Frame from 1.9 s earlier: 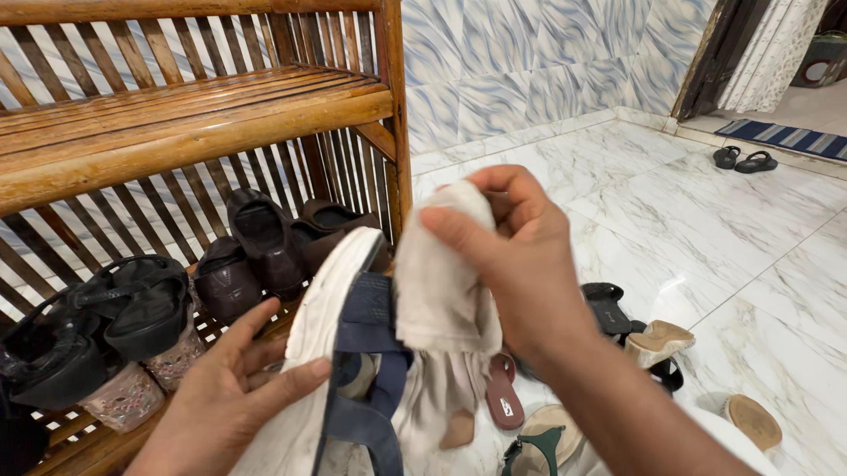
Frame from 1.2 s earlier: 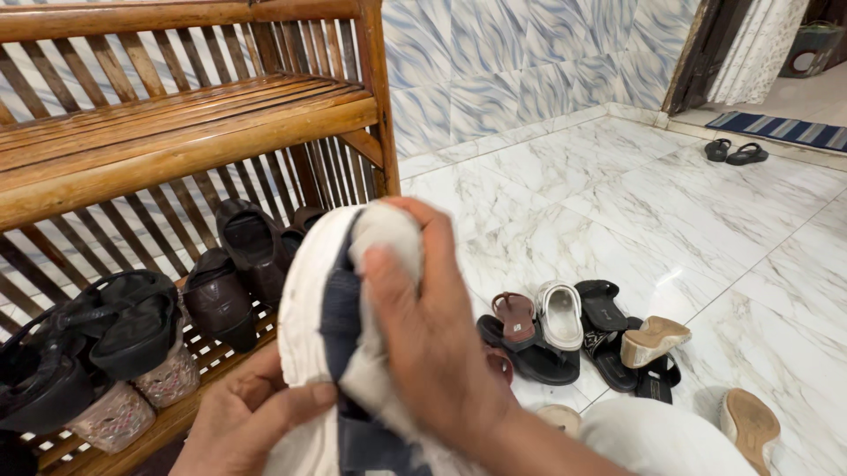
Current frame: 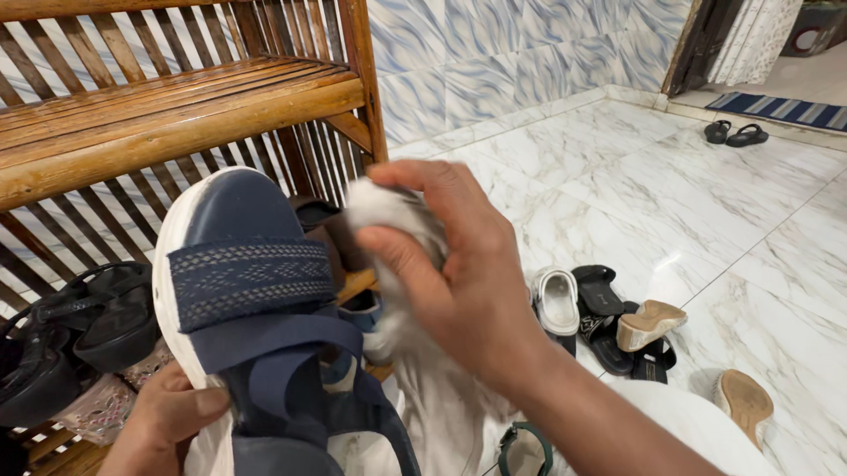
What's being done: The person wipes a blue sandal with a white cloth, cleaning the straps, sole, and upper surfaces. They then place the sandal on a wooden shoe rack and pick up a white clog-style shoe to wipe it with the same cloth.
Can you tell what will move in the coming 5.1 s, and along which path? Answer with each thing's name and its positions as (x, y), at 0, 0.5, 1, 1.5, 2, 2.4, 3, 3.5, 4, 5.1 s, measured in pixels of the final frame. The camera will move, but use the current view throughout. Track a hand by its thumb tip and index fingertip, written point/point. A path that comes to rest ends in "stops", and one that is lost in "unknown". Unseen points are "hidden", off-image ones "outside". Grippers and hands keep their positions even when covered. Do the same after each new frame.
navy blue sandal with white sole: (271, 364) (235, 338) (178, 323) (180, 321) (217, 327) (150, 316) (113, 314) (25, 256) (59, 277) (154, 303)
white cloth: (417, 331) (412, 320) (389, 363) (290, 367) (322, 363) (299, 396) (300, 422) (172, 355) (217, 354) (221, 403)
left hand: (227, 398)/(249, 344) (180, 374)/(218, 329) (105, 360)/(159, 298) (122, 346)/(169, 322) (181, 349)/(222, 297) (123, 345)/(169, 315) (69, 331)/(128, 282) (30, 287)/(66, 256) (135, 311)/(104, 273) (71, 306)/(163, 282)
right hand: (353, 249)/(365, 190) (369, 248)/(387, 190) (343, 290)/(357, 239) (303, 382)/(274, 323) (303, 381)/(290, 323) (294, 425)/(281, 373) (290, 446)/(267, 403) (263, 371)/(214, 314) (270, 345)/(223, 289) (269, 395)/(239, 327)

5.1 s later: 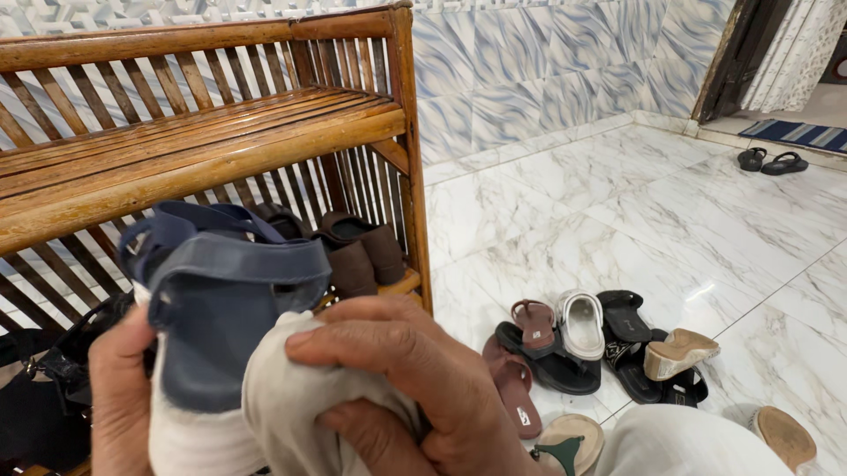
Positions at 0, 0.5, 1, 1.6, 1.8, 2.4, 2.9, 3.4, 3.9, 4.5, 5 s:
navy blue sandal with white sole: (218, 311) (174, 308) (308, 374) (346, 387) (348, 399) (334, 407) (299, 392) (302, 386) (305, 391) (282, 372) (235, 354)
white cloth: (304, 403) (268, 429) (431, 335) (444, 406) (437, 386) (430, 376) (384, 308) (419, 389) (427, 368) (309, 327) (400, 347)
left hand: (154, 311)/(225, 291) (152, 350)/(166, 326) (274, 412)/(300, 346) (321, 439)/(326, 339) (326, 446)/(313, 327) (320, 438)/(305, 346) (277, 416)/(283, 347) (285, 423)/(249, 314) (297, 416)/(277, 313) (299, 395)/(271, 310) (213, 368)/(243, 306)
right hand: (341, 399)/(321, 336) (304, 446)/(259, 407) (421, 293)/(420, 237) (419, 283)/(399, 241) (409, 291)/(385, 256) (422, 280)/(406, 247) (381, 314)/(375, 254) (402, 320)/(390, 279) (415, 290)/(417, 257) (367, 356)/(348, 329) (395, 324)/(403, 272)

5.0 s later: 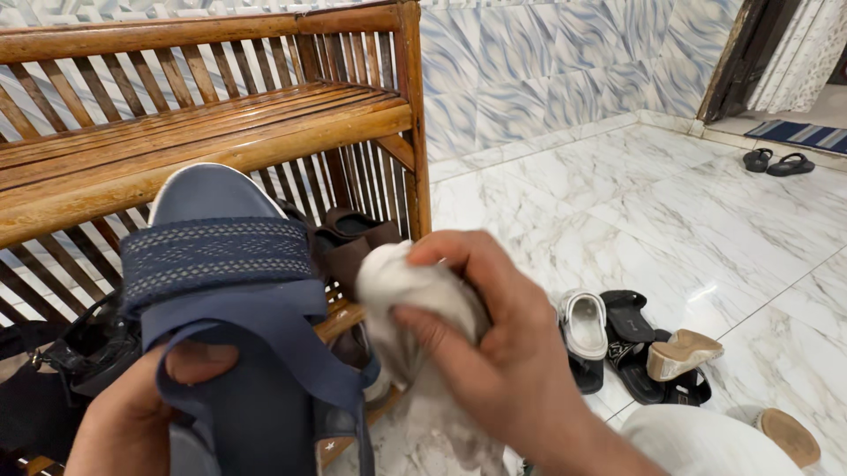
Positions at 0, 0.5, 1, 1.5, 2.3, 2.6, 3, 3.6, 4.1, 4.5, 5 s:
navy blue sandal with white sole: (245, 344) (249, 317) (261, 333) (272, 330) (278, 331) (266, 337) (233, 320) (320, 331) (270, 322) (199, 333) (240, 343)
white cloth: (410, 337) (294, 403) (351, 381) (341, 376) (367, 384) outside (358, 396) (404, 325) (352, 402) (336, 457) (498, 355)
left hand: (223, 357)/(252, 296) (220, 341)/(253, 304) (245, 347)/(267, 308) (270, 308)/(300, 288) (212, 289)/(261, 269) (199, 294)/(233, 267) (224, 295)/(278, 283) (253, 318)/(293, 281) (184, 296)/(273, 286) (150, 289)/(232, 259) (180, 305)/(213, 292)
right hand: (405, 314)/(414, 262) (331, 428)/(348, 365) (339, 401)/(346, 344) (348, 384)/(345, 335) (365, 402)/(328, 367) (355, 473)/(332, 464) (362, 408)/(324, 350) (370, 328)/(369, 295) (326, 428)/(295, 389) outside/(302, 463) (465, 276)/(454, 244)

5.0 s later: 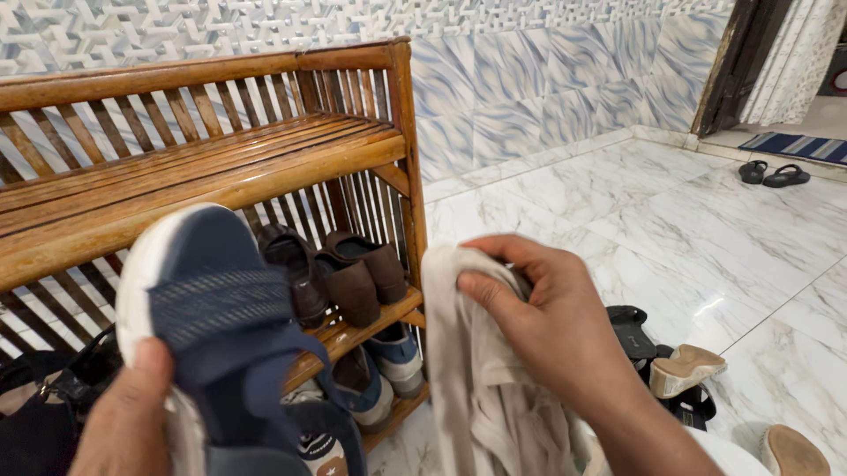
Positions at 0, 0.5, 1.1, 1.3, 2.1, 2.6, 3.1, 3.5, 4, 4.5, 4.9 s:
navy blue sandal with white sole: (225, 370) (315, 381) (241, 318) (252, 301) outside (26, 254) outside (55, 247) (109, 318) (265, 357) (251, 359)
white cloth: (483, 377) (405, 309) (327, 217) (303, 213) (204, 309) (191, 318) (209, 333) (203, 308) (298, 305) (248, 253) (249, 278)
left hand: (162, 335)/(198, 318) (249, 363)/(266, 314) (124, 252)/(184, 253) (131, 249)/(203, 245) outside outside/(1, 258) outside outside/(42, 242) outside/(80, 231) (248, 348)/(249, 295) (289, 390)/(232, 309)
right hand: (449, 299)/(438, 266) (394, 311)/(388, 265) (301, 139)/(295, 82) (254, 141)/(249, 85) (200, 320)/(202, 265) (201, 368)/(151, 346) (240, 357)/(170, 341) (218, 356)/(158, 345) (311, 275)/(295, 225) (266, 279)/(221, 246) (278, 291)/(235, 269)

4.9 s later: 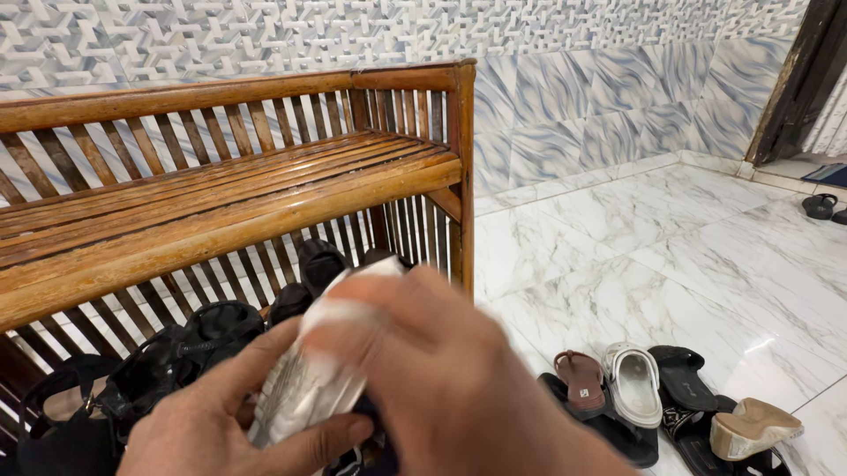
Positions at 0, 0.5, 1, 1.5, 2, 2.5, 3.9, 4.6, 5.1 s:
navy blue sandal with white sole: (311, 390) (348, 321) (321, 375) (223, 381) (53, 341) (129, 313) (225, 319) (184, 301) (135, 319)
white cloth: (344, 324) (321, 346) (426, 307) (372, 316) (316, 428) (390, 406) (409, 382) (404, 402) (411, 426)
left hand: (349, 429)/(293, 335) (313, 412)/(251, 284) (272, 416)/(287, 320) (197, 370)/(244, 297) (135, 347)/(200, 282) (178, 333)/(158, 273) (216, 362)/(220, 266) (64, 348)/(135, 275) outside/(127, 280)
right hand: (369, 338)/(334, 315) (334, 398)/(307, 367) (413, 269)/(412, 224) (345, 331)/(338, 291) (290, 437)/(291, 382) (370, 332)/(379, 283) (374, 318)/(393, 247) (394, 310)/(412, 275) (344, 400)/(337, 307)

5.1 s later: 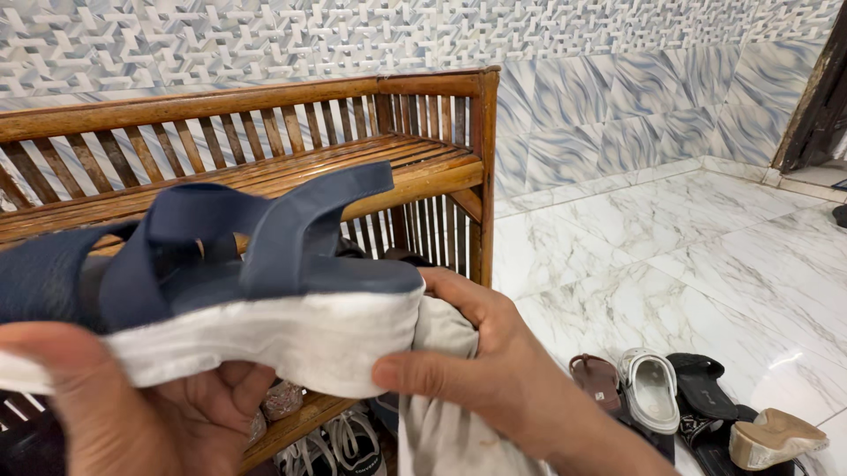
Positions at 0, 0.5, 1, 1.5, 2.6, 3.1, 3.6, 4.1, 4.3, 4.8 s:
navy blue sandal with white sole: (199, 297) (229, 349) (334, 381) (358, 392) (309, 381) (289, 374) (142, 374) (261, 378) (234, 372) (280, 328)
white cloth: (443, 403) (441, 366) (467, 307) (420, 312) (466, 389) (456, 391) (433, 432) (414, 466) (396, 458) (425, 462)
left hand: (36, 328)/(187, 265) (170, 304)/(223, 254) (313, 378)/(303, 315) (365, 391)/(332, 323) (267, 356)/(259, 307) (244, 369)/(259, 347) (266, 386)/(268, 356) (237, 367)/(241, 336) (216, 332)/(233, 301) (217, 320)/(233, 266)
right hand: (385, 374)/(373, 295) (390, 388)/(419, 300) (414, 315)/(464, 238) (404, 319)/(414, 249) (435, 290)/(427, 258) (433, 305)/(441, 281) outside/(372, 440) outside/(328, 469) outside/(321, 463) outside/(363, 434)

